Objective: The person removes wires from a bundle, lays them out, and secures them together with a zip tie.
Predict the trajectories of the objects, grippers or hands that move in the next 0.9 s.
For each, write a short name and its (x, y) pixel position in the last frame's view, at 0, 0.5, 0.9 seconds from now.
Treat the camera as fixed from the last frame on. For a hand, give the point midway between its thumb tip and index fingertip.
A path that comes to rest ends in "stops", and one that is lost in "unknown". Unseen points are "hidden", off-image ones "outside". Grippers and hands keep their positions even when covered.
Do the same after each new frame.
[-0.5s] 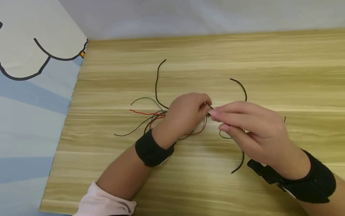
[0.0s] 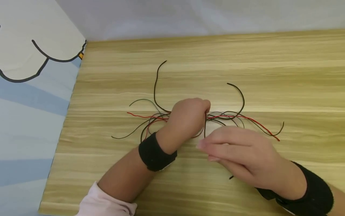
black zip tie: (205, 131) (226, 124) hidden
right hand: (203, 153) (223, 150) unknown

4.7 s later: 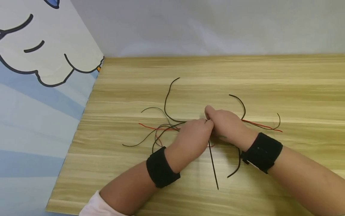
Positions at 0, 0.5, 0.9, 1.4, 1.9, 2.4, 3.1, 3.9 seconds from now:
bundle of red, black and green wires: (208, 122) (205, 122) (206, 115) (208, 117) (208, 116) (210, 119) (210, 119) (204, 119)
black zip tie: (211, 155) (209, 147) (211, 153) (223, 141) (223, 156) (214, 157) (174, 168) (188, 160)
right hand: (203, 124) (201, 126) (210, 120) (208, 118) (207, 119) (210, 122) (217, 121) (211, 116)

